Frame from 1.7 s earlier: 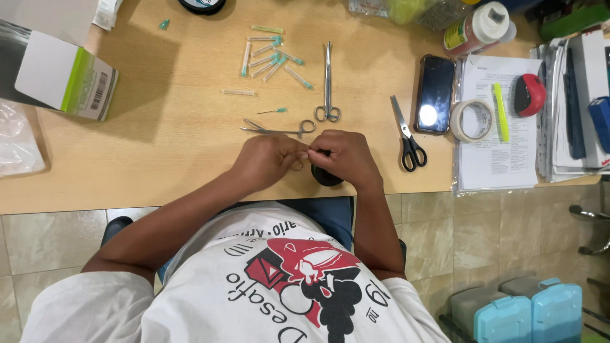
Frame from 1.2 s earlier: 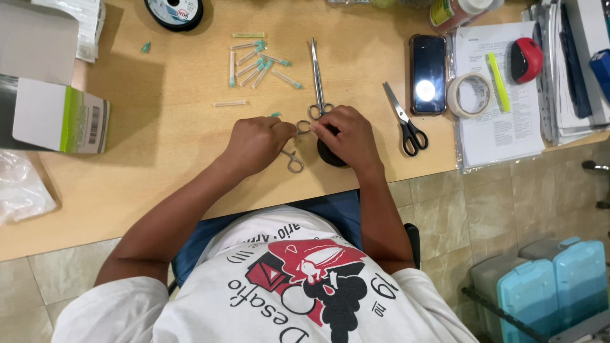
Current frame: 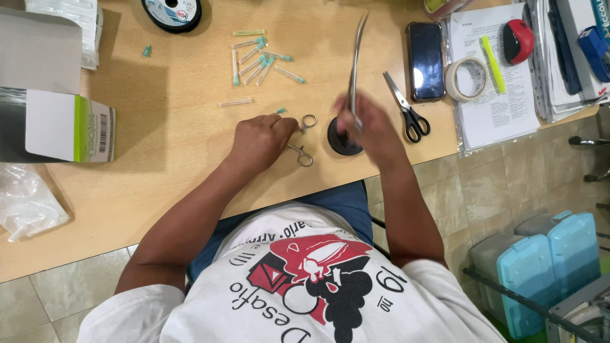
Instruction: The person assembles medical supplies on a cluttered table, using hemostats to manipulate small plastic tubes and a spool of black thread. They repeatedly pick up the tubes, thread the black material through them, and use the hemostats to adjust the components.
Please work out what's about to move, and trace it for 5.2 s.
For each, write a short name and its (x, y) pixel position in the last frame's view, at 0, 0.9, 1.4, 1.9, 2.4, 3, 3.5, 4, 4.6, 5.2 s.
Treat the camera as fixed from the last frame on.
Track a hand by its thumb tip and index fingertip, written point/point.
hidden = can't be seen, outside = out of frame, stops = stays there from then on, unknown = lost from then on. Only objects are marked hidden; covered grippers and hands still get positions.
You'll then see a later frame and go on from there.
black thread spool: (343, 138) (343, 138) (362, 83) (363, 74) stops
steel surgical scissors: (355, 76) (347, 135) (325, 92) (325, 84) stops
uncapped needle with green hub: (280, 111) (280, 111) (280, 111) (280, 111) (280, 111) (246, 82) (212, 53) (174, 36) (188, 42) (196, 46)
thin piece of thread: hidden hidden (230, 130) (274, 104) hidden hidden (239, 37) (243, 71) (235, 78) hidden
left hand: (292, 125)/(290, 126) (254, 86)/(254, 85) (215, 67)/(219, 72) (267, 102)/(267, 109) (270, 105)/(267, 93) (264, 92)/(261, 92) (205, 44)/(199, 24) (179, 42)/(172, 24) (196, 45)/(189, 36) (206, 47)/(197, 44)
right hand: (337, 115)/(335, 112) (327, 167)/(331, 158) (333, 119)/(344, 110) (281, 109)/(281, 98) (360, 80)/(360, 86) (344, 72)/(346, 65) (261, 24)/(261, 16) (249, 54)/(249, 49) (243, 70)/(243, 70) (246, 69)/(243, 70)

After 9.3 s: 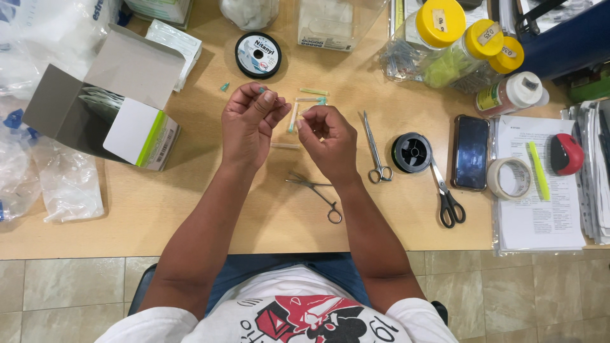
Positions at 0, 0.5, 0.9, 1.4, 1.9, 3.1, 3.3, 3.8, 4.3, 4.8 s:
uncapped needle with green hub: (262, 91) (273, 96) (271, 95) (285, 103) (297, 111) (308, 123) stops
thin piece of thread: hidden (298, 117) (298, 117) hidden hidden (314, 169) (314, 172) (314, 172) hidden hidden
left hand: (270, 92)/(263, 89) (281, 97)/(273, 95) (277, 95)/(270, 90) (313, 128)/(310, 117) (300, 117)/(297, 109) (312, 128)/(308, 118) stops
right hand: (299, 120)/(305, 117) (298, 119)/(304, 117) (300, 120)/(304, 120) (307, 114)/(311, 106) (406, 90)/(402, 91) (352, 93)/(350, 90) (319, 108)/(321, 103) (320, 107)/(322, 105) (326, 107)/(324, 106) (320, 110)/(320, 108)

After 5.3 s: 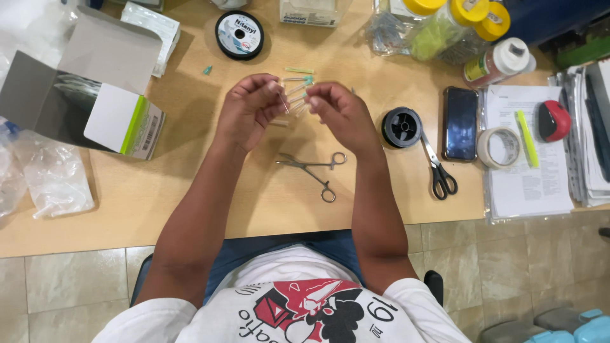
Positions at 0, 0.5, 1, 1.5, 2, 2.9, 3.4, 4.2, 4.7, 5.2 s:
steel hemostat: (311, 169) (310, 168) (305, 175) (310, 178) (315, 146) (320, 138) (317, 141) stops
uncapped needle with green hub: (282, 95) (266, 73) (278, 78) (280, 80) (309, 103) (321, 113) (317, 104) (317, 107) (318, 108) (318, 112)
left hand: (276, 85)/(275, 79) (261, 74)/(254, 72) (272, 83)/(262, 79) (275, 83)/(266, 81) (304, 106)/(298, 102) (313, 115)/(313, 113) (310, 106)/(309, 108) (311, 108)/(311, 110) (311, 109)/(310, 110) (311, 112)/(314, 114)
right hand: (313, 99)/(311, 93) (329, 193)/(328, 165) (334, 194)/(332, 179) (338, 191)/(337, 182) (295, 180)/(300, 160) (304, 168)/(306, 164) (299, 173)/(303, 169) (301, 174)/(305, 169) (299, 173)/(304, 169) (321, 180)/(307, 178)

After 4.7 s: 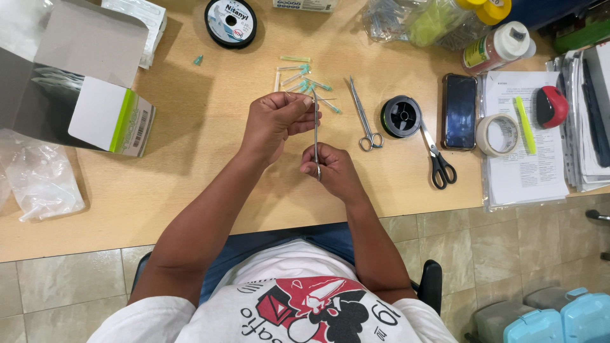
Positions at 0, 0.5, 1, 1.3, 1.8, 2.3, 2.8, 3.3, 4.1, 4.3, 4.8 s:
steel hemostat: (316, 133) (319, 137) (318, 136) (318, 137) (305, 162) (295, 166) stops
uncapped needle with green hub: (317, 100) (317, 104) (318, 102) (314, 104) (292, 81) (299, 92) (307, 100) (283, 80) hidden hidden hidden
left hand: (310, 101)/(309, 102) (311, 104)/(313, 106) (311, 103)/(312, 103) (311, 104)/(314, 103) (286, 81)/(294, 81) (291, 90)/(297, 92) (302, 99)/(302, 103) (280, 79)/(280, 82) (306, 93)/(301, 95) (306, 95)/(301, 97) (216, 50)/(215, 49)
right hand: (298, 167)/(303, 162) (322, 175)/(307, 172) (302, 167)/(308, 163) (300, 173)/(308, 161) (323, 190)/(323, 157) (310, 144)/(315, 126) (317, 95)/(315, 93) (351, 105)/(349, 106) (310, 95)/(311, 94) (317, 91)/(317, 93) (411, 69)/(408, 69)

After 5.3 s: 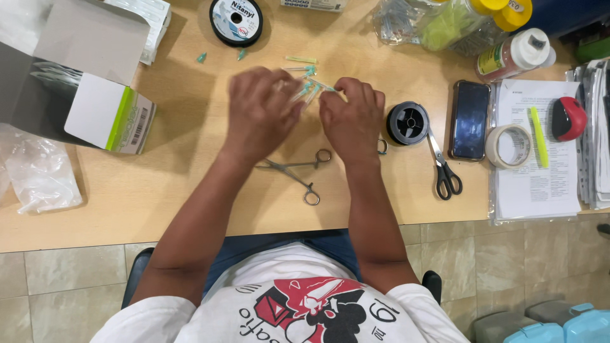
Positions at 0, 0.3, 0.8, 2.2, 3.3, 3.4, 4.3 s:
left hand: (299, 97)/(295, 83) (311, 108)/(305, 114) (298, 109)/(292, 119) (310, 123)/(309, 119) stops
right hand: (324, 98)/(327, 100) (313, 112)/(319, 113) (307, 108)/(314, 114) (315, 103)/(315, 107) (320, 101)/(318, 104) (320, 101)/(319, 105) (316, 106)/(317, 112)

